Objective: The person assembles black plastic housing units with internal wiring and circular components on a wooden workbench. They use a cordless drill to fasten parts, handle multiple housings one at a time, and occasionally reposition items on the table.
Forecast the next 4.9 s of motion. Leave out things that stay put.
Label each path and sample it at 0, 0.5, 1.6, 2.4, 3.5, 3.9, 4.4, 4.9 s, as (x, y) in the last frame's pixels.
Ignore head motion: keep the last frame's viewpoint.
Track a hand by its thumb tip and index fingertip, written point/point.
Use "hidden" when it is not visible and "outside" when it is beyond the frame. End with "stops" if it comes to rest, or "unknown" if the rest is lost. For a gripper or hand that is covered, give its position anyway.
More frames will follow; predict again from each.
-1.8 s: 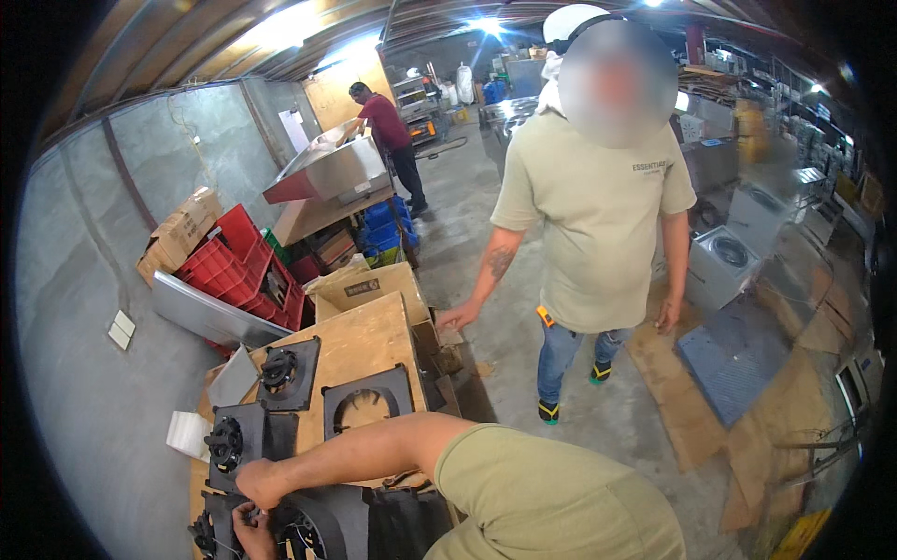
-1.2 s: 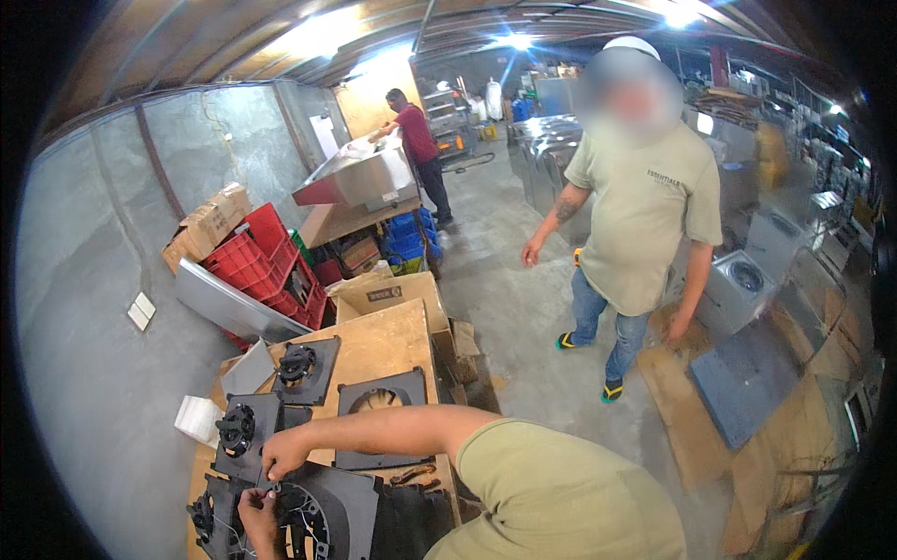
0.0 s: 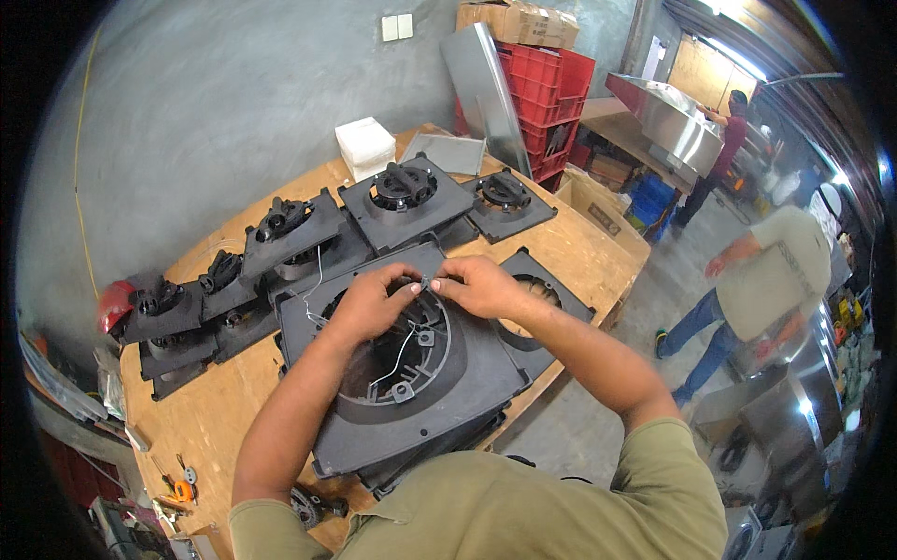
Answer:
bent silver tie wire: (401, 347) (381, 355) (380, 342) (394, 344) (389, 337) (385, 334) (384, 340) (389, 343)
left hand: (417, 289)/(411, 280) (404, 281)/(402, 281) (394, 290)/(397, 290) (404, 295)/(411, 281) (399, 288)/(400, 278) (397, 288)/(399, 280) (394, 292)/(394, 284) (403, 290)/(401, 283)
right hand: (435, 288)/(439, 284) (410, 293)/(416, 290) (399, 294)/(402, 278) (400, 252)/(417, 263) (427, 275)/(405, 254) (417, 284)/(402, 263) (403, 281)/(416, 285) (407, 285)/(424, 301)

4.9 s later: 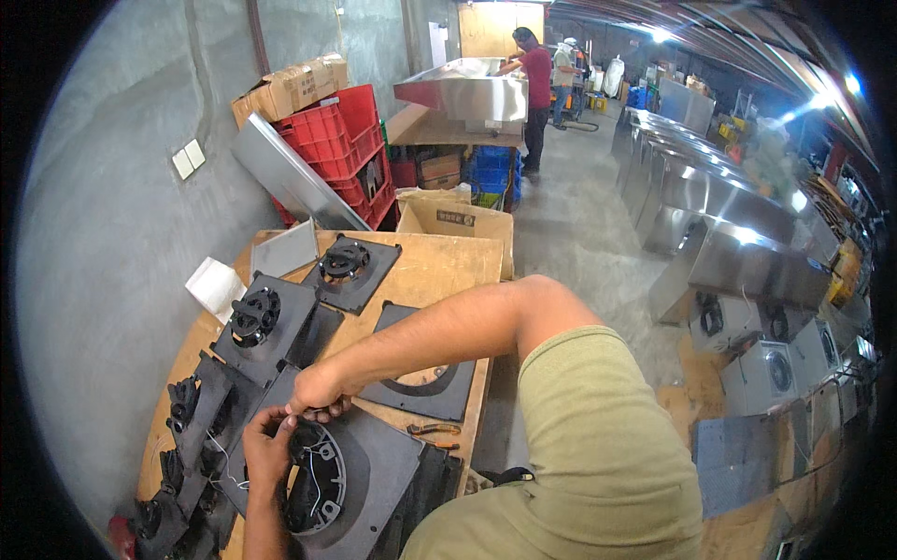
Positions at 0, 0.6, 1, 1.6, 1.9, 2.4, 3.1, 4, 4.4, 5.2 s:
black square housing plate: (325, 473) (322, 476) (321, 477) (319, 474) (321, 474) (316, 472) (313, 466) (303, 467) (299, 464) (293, 463)
bent silver tie wire: (311, 469) (313, 467) (318, 462) (318, 463) (320, 461) (317, 458) (312, 455) (289, 473) stops
left hand: (292, 420)/(288, 414) (287, 433)/(282, 428) (301, 435)/(295, 433) (301, 431)/(298, 435) (307, 435)/(297, 437) (307, 440)/(299, 439) (288, 421)/(283, 426) (290, 439)/(289, 448) (281, 450)/(277, 446) (300, 472)/(284, 449)
right hand: (289, 416)/(312, 420) (308, 412)/(292, 403) (295, 410)/(289, 409) (286, 415)/(286, 407) (290, 418)/(288, 408) (283, 410)/(281, 401) (297, 390)/(287, 365) (294, 385)/(284, 370) (291, 388)/(284, 375) (291, 380)/(283, 367)

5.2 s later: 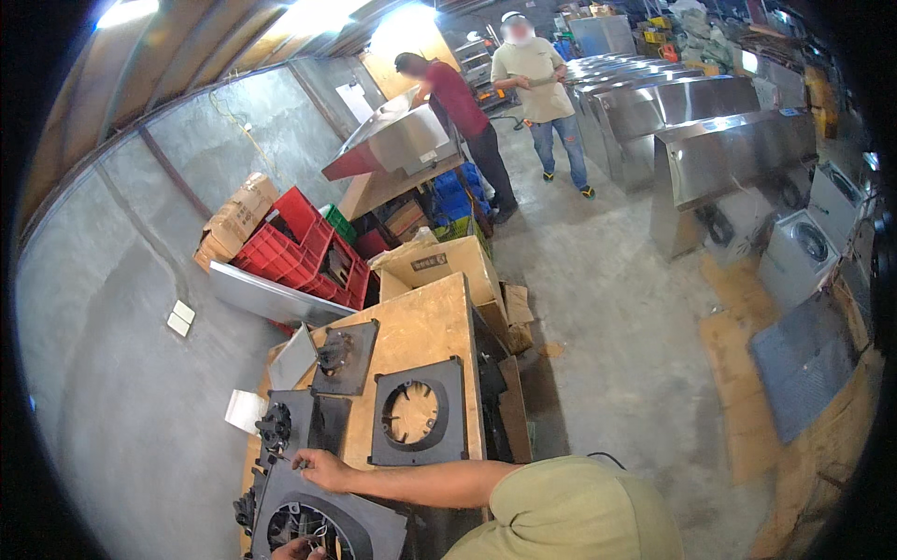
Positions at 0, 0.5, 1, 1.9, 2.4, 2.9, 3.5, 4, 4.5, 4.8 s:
black square housing plate: (320, 533) (339, 540) (353, 542) (361, 536) (360, 541) (384, 529) (382, 522) (387, 527) (370, 539) (366, 539)
bent silver tie wire: (317, 540) (322, 546) (326, 546) hidden hidden outside outside outside hidden hidden
left hand: (323, 539)/(311, 524) (329, 553)/(309, 541) outside/(317, 538) outside outside outside outside outside outside outside
right hand: (300, 472)/(291, 464) (313, 486)/(305, 479) (323, 491)/(315, 483) (325, 491)/(319, 485) (326, 492)/(320, 487) (351, 457)/(351, 449) (347, 451)/(346, 446) (347, 459)/(347, 449) (331, 485)/(326, 480) (329, 485)/(325, 481)

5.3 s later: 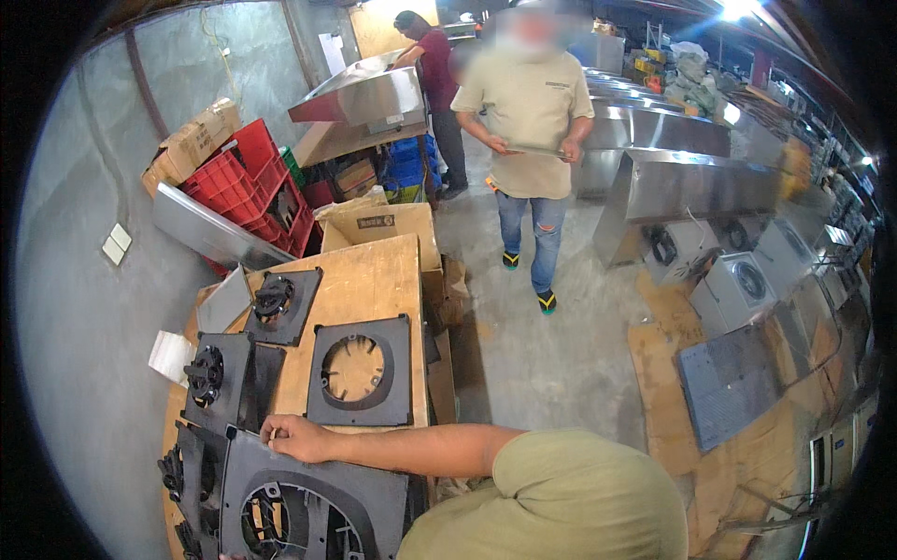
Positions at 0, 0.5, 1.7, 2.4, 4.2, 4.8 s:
black square housing plate: (308, 518) (307, 521) (327, 522) (318, 527) (320, 418) (359, 371)
bent silver tie wire: hidden (213, 530) (226, 548) hidden hidden hidden
left hand: outside (203, 550)/(210, 539) outside/(191, 537) outside (272, 525)/(262, 521) (358, 404)/(341, 418)
right hand: (270, 446)/(265, 441) (268, 449)/(261, 443) (287, 441)/(282, 436) (286, 447)/(282, 439) (303, 323)/(290, 316) (336, 319)/(329, 314)

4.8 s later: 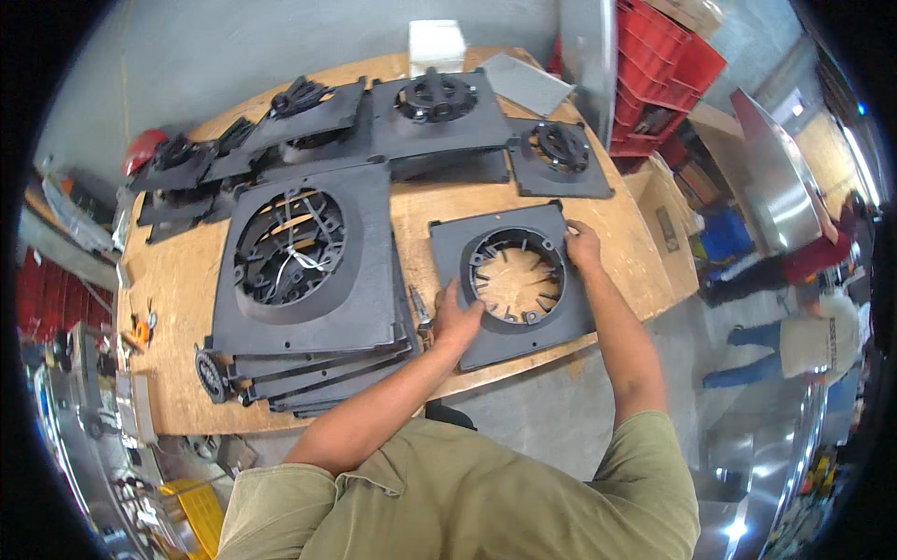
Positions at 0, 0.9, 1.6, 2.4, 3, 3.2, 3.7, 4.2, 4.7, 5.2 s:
black square housing plate: (514, 280) (493, 282) stops
orange-handled pliers: (422, 314) (431, 329) (441, 338) (444, 369) (520, 341) (408, 259) (321, 227) (317, 216) (308, 221) (336, 220)
bent silver tie wire: (292, 256) (324, 231) (325, 222) (316, 231) (310, 238) (310, 230) (322, 223) (320, 220) (322, 217) (338, 218)
left hand: (478, 302)/(454, 282) (302, 236)/(297, 246) (306, 243)/(300, 254) (295, 250)/(289, 266) (299, 252)/(290, 269) (303, 247)/(291, 266) (306, 248)/(296, 269) (306, 250)/(297, 267) (307, 251)/(298, 267) (313, 240)/(307, 255)
right hand: (567, 235)/(569, 224) (432, 374)/(436, 354) (435, 372)/(440, 351) (448, 392)/(458, 387) (566, 378)/(548, 369) (469, 287)/(455, 280) (376, 214)/(370, 220) (367, 201)/(365, 206) (359, 209)/(361, 212) (377, 203)/(372, 203)

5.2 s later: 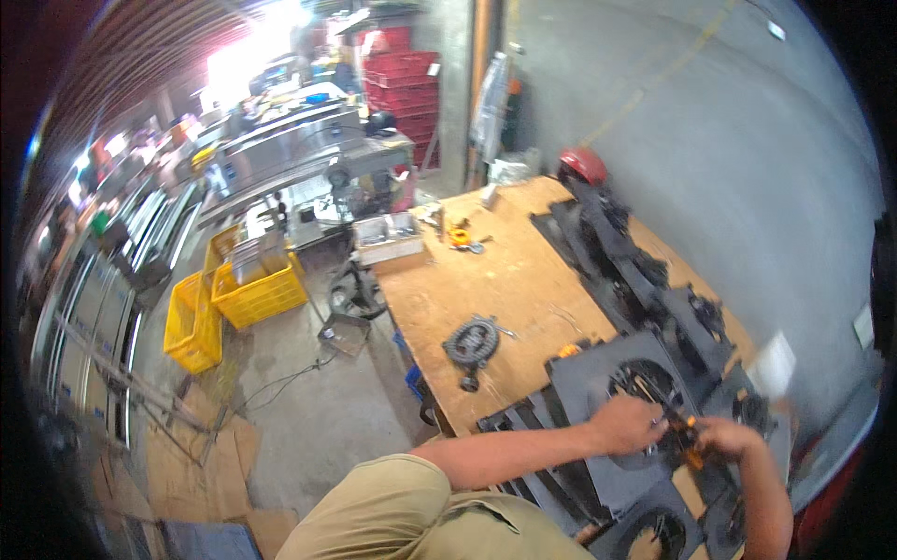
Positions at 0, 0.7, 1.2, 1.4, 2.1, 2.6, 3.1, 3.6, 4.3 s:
black square housing plate: (634, 413) (636, 415) (637, 413) (636, 414) (633, 407) (633, 407) (626, 406) (624, 407) (619, 393)
orange-handled pliers: (684, 435) (692, 455) (675, 476) (668, 484) (642, 511) hidden hidden hidden hidden
bent silver tie wire: (659, 417) (666, 413) (669, 417) (670, 416) (655, 418) (670, 423) (656, 400) (655, 417) (624, 439)
left hand: (664, 425)/(645, 422) (663, 430)/(649, 425) (663, 444)/(648, 434) (662, 440)/(647, 430) (653, 441)/(636, 436) (664, 445)/(649, 434) (659, 435)/(642, 423) (666, 450)/(648, 438) (634, 450)/(614, 447)
right hand: (692, 448)/(684, 440) (701, 458)/(695, 456) (660, 499)/(663, 503) (626, 505)/(642, 499) (667, 393)/(673, 379) (678, 378)/(679, 375) (678, 373)/(679, 377) (670, 366)/(674, 364) (657, 385)/(669, 367)

